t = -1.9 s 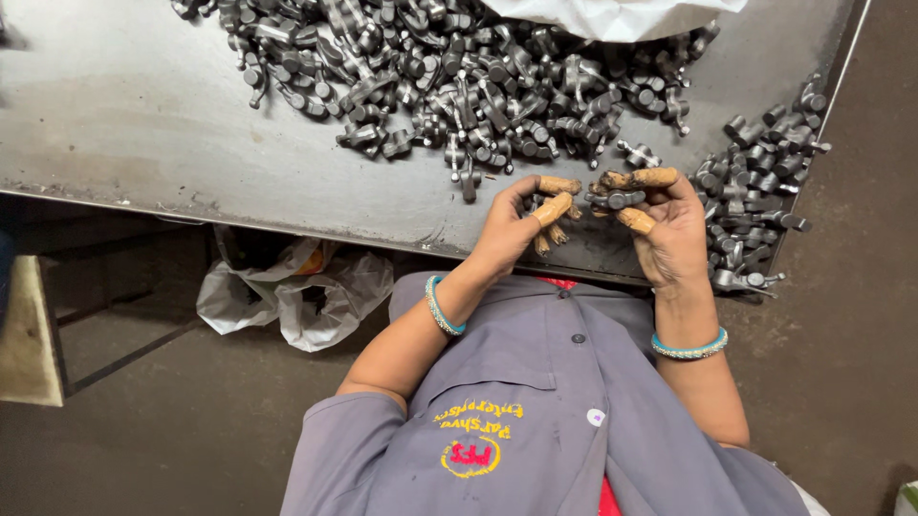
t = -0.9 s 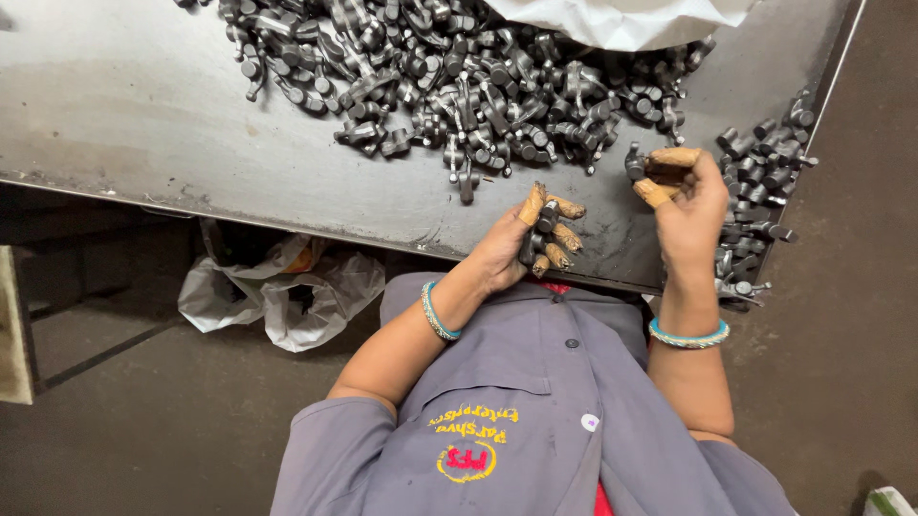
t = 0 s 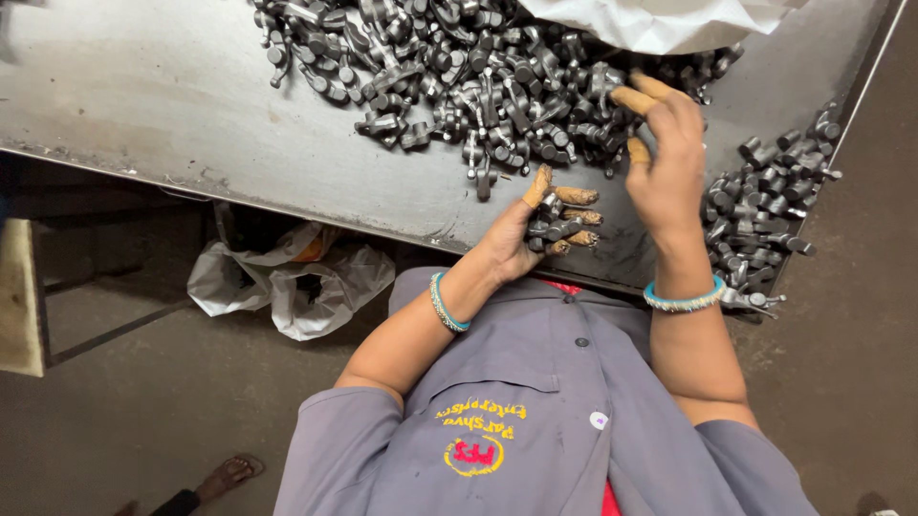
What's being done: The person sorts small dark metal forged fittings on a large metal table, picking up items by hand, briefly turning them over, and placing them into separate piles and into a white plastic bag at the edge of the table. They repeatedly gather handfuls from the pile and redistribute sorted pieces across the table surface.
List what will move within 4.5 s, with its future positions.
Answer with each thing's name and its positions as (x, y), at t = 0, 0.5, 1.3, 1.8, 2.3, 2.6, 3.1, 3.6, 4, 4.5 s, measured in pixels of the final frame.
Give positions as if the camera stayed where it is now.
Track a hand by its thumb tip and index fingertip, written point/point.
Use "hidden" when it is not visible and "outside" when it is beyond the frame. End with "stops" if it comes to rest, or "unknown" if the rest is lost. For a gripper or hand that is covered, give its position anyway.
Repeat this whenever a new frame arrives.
handful of dark metal fittings: (549, 225) (542, 228) (545, 236) (551, 240) (541, 243) (544, 243) (533, 239) (539, 239) (539, 239) (565, 180)
dark metal forged fitting: hidden (608, 178) (660, 203) hidden hidden hidden hidden hidden hidden hidden
dark metal forged fitting: hidden hidden (636, 156) (637, 162) (627, 199) (617, 221) hidden hidden hidden hidden
dark metal forged fitting: hidden hidden hidden hidden hidden hidden (594, 155) (636, 194) (629, 213) hidden
left hand: (539, 170)/(592, 197) (530, 178)/(576, 205) (539, 186)/(584, 211) (536, 186)/(583, 217) (527, 188)/(576, 219) (532, 185)/(595, 207) (516, 185)/(579, 210) (527, 188)/(583, 206) (528, 191)/(583, 206) (540, 114)/(607, 128)
right hand: (636, 144)/(629, 107) (611, 196)/(621, 171) (671, 217)/(662, 196) (641, 180)/(647, 142) (634, 214)/(649, 188) (643, 222)/(633, 198) (587, 172)/(608, 147) (649, 206)/(643, 186) (645, 216)/(623, 202) (612, 177)/(631, 148)

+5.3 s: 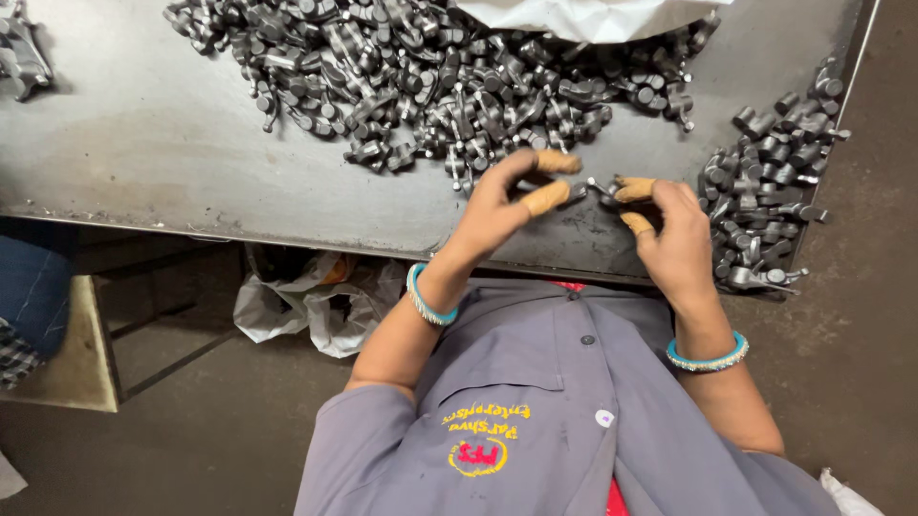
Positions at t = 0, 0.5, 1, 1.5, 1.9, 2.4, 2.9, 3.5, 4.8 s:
dark metal forged fitting: (608, 192) (624, 195) (653, 198) (536, 225) (516, 227) (548, 220) hidden hidden hidden
dark metal forged fitting: hidden hidden hidden hidden hidden hidden (525, 155) (599, 191) hidden
handful of dark metal fittings: hidden hidden hidden hidden hidden hidden (443, 201) (504, 193) (510, 224)
left hand: (566, 184)/(576, 155) (556, 214)/(551, 181) (570, 209)/(569, 181) (521, 180)/(552, 204) (505, 198)/(532, 203) (541, 179)/(576, 190) (475, 200)/(455, 173) (506, 212)/(492, 186) (502, 183)/(549, 196)
right hand: (619, 217)/(621, 192) (627, 209)/(651, 184) (662, 206)/(648, 187) (593, 210)/(589, 180) (586, 215)/(593, 188) (600, 203)/(591, 187) (531, 172)/(522, 144) (617, 207)/(627, 175) (602, 233)/(608, 206)

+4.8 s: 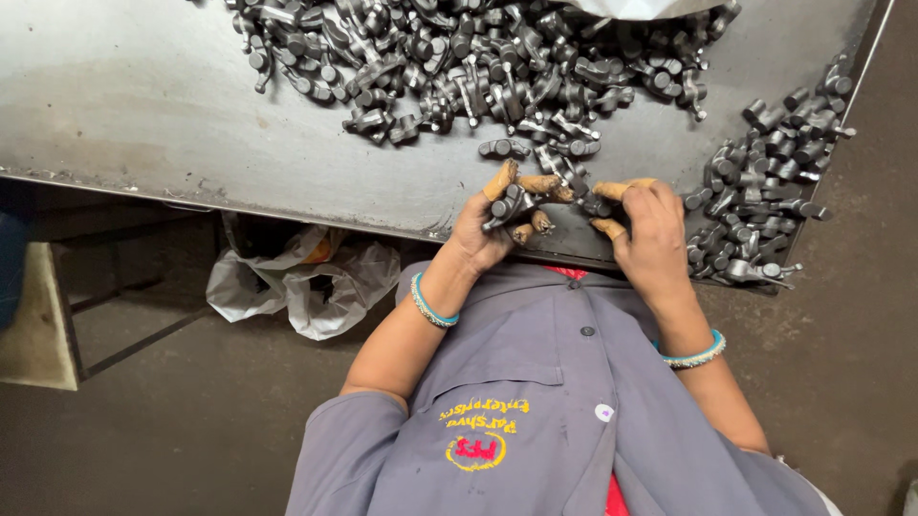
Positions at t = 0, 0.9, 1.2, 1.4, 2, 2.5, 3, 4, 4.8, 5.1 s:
handful of dark metal fittings: (509, 208) (524, 213) (516, 214) (518, 215) (533, 218) (533, 196) hidden hidden hidden hidden
dark metal forged fitting: (592, 204) (549, 214) hidden hidden hidden hidden hidden hidden hidden hidden
dark metal forged fitting: hidden (582, 178) (584, 173) (601, 175) (613, 188) hidden hidden hidden hidden hidden
dark metal forged fitting: (503, 148) (503, 148) (503, 148) (503, 148) (503, 148) (503, 148) (503, 148) (503, 148) (511, 147) (522, 149)
dark metal forged fitting: hidden hidden hidden hidden hidden hidden (589, 177) (587, 203) hidden hidden
dark metal forged fitting: hidden hidden hidden hidden hidden hidden hidden hidden (571, 189) (600, 203)
left hand: (504, 165)/(551, 181) (501, 167)/(566, 187) (491, 168)/(550, 190) (493, 168)/(553, 190) (518, 184)/(571, 175) (516, 143)/(577, 147) unknown
right hand: (602, 221)/(610, 193) (598, 198)/(602, 169) (583, 187)/(598, 158) (602, 186)/(618, 163) (629, 195)/(620, 172) (588, 177)/(588, 134) (595, 185)/(603, 167) (608, 196)/(601, 189) (570, 206)/(586, 175) (618, 211)/(607, 186)

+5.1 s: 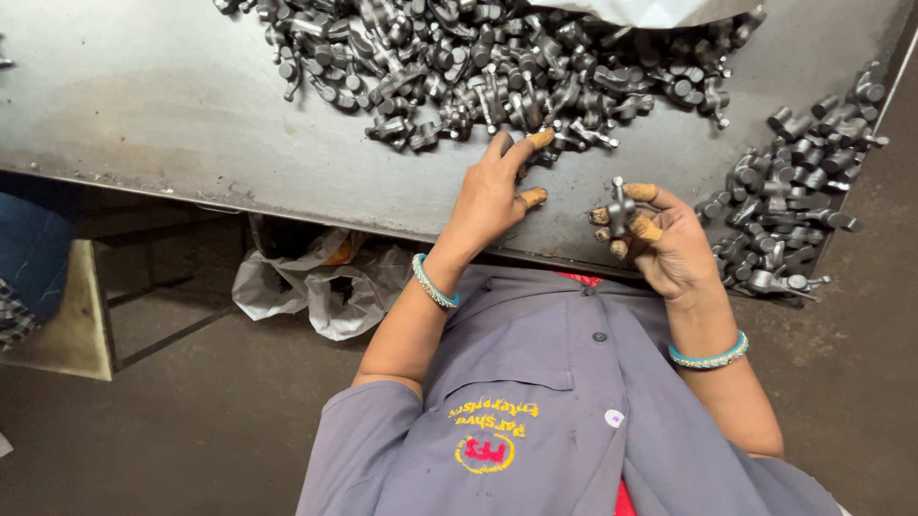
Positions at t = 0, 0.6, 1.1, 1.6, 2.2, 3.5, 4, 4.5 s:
dark metal forged fitting: (618, 211) (599, 211) hidden hidden hidden hidden hidden hidden
dark metal forged fitting: hidden (585, 154) (568, 172) (619, 199) (610, 205) hidden hidden hidden
handful of dark metal fittings: hidden (534, 196) (506, 193) (546, 212) (556, 245) (553, 198) (538, 167) outside
dark metal forged fitting: hidden hidden hidden (545, 175) (545, 175) (594, 191) hidden hidden
left hand: (543, 197)/(547, 135) (560, 179)/(567, 169) (536, 185)/(543, 175) (581, 215)/(582, 202) (573, 203)/(589, 213) (539, 173)/(568, 173) (518, 119)/(563, 125) (648, 4)/outside
right hand: (637, 219)/(626, 194) (612, 216)/(608, 183) (590, 180)/(570, 159) (639, 202)/(638, 175) (639, 202)/(628, 189) (616, 195)/(606, 183) (577, 141)/(601, 85) (596, 156)/(610, 135)

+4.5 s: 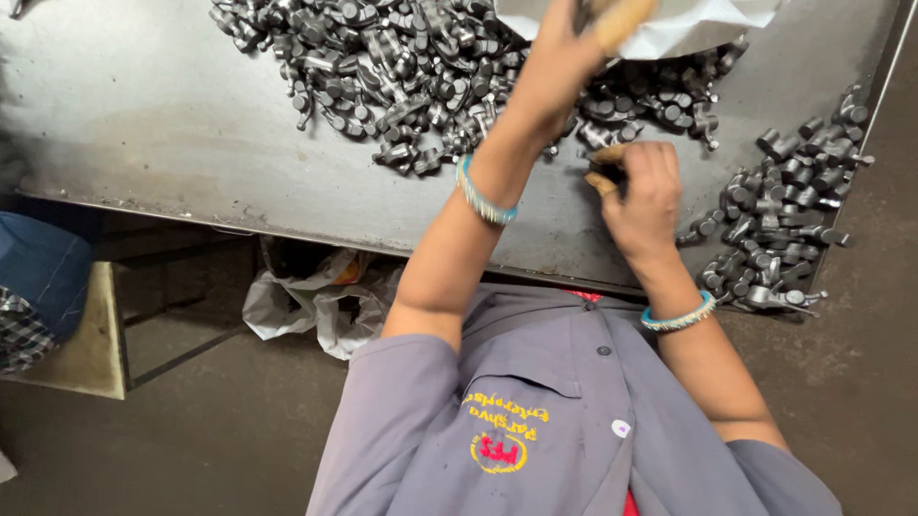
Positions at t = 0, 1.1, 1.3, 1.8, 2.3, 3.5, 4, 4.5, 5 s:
dark metal forged fitting: (605, 169) (600, 249) (606, 246) (628, 235) hidden hidden hidden hidden hidden
dark metal forged fitting: hidden (611, 169) (611, 169) (611, 169) (611, 169) (610, 210) (616, 218) (611, 226) hidden
handful of dark metal fittings: hidden hidden hidden hidden hidden (458, 194) (513, 216) (557, 234) (550, 239)
left hand: (636, 35)/outside (547, 195)/(541, 174) (559, 207)/(550, 175) (564, 223)/(583, 201) (563, 197)/(571, 196) (478, 211)/(435, 152) (533, 243)/(505, 198) (585, 244)/(576, 211) (552, 207)/(575, 209)
right hand: (593, 176)/(606, 156) (583, 264)/(611, 227) (590, 256)/(612, 229) (651, 223)/(632, 219) (603, 208)/(603, 194) (629, 223)/(642, 200) (640, 219)/(627, 203) (647, 221)/(631, 216) (619, 219)/(607, 191)

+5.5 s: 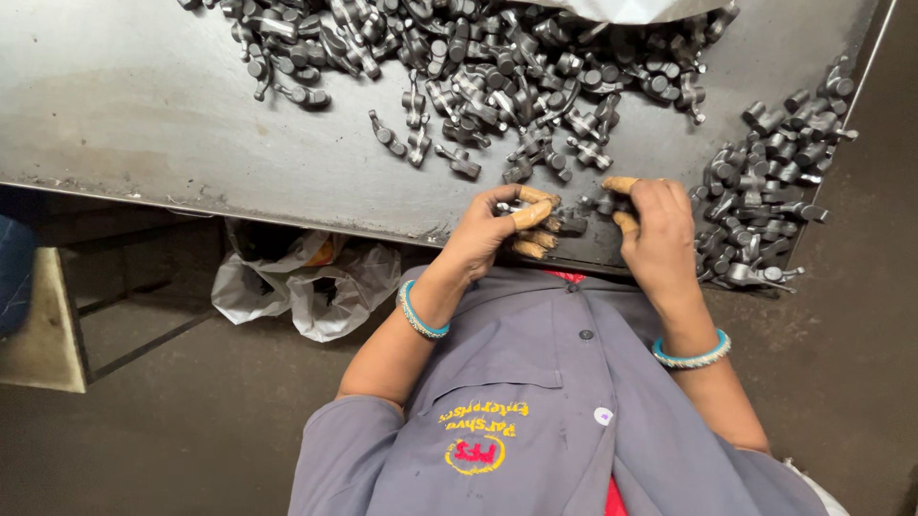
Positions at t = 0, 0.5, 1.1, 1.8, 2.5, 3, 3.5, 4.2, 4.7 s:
handful of dark metal fittings: (516, 215) (537, 212) (534, 221) (531, 219) (539, 215) (524, 202) (516, 209) (559, 224) hidden
dark metal forged fitting: hidden hidden (599, 166) (606, 175) (623, 173) hidden hidden hidden hidden
left hand: (540, 207)/(548, 204) (552, 196)/(569, 194) (530, 184)/(559, 185) (528, 189)/(541, 180) (542, 183)/(566, 175) (499, 159)/(550, 161) (503, 165)/(537, 159) (570, 183)/(599, 174) unknown
right hand: (621, 217)/(624, 188) (633, 215)/(626, 188) (613, 174)/(626, 154) (598, 199)/(614, 159) (635, 185)/(637, 154) (584, 221)/(599, 184) (624, 212)/(623, 186) (598, 217)/(609, 192) (598, 195)/(617, 162)

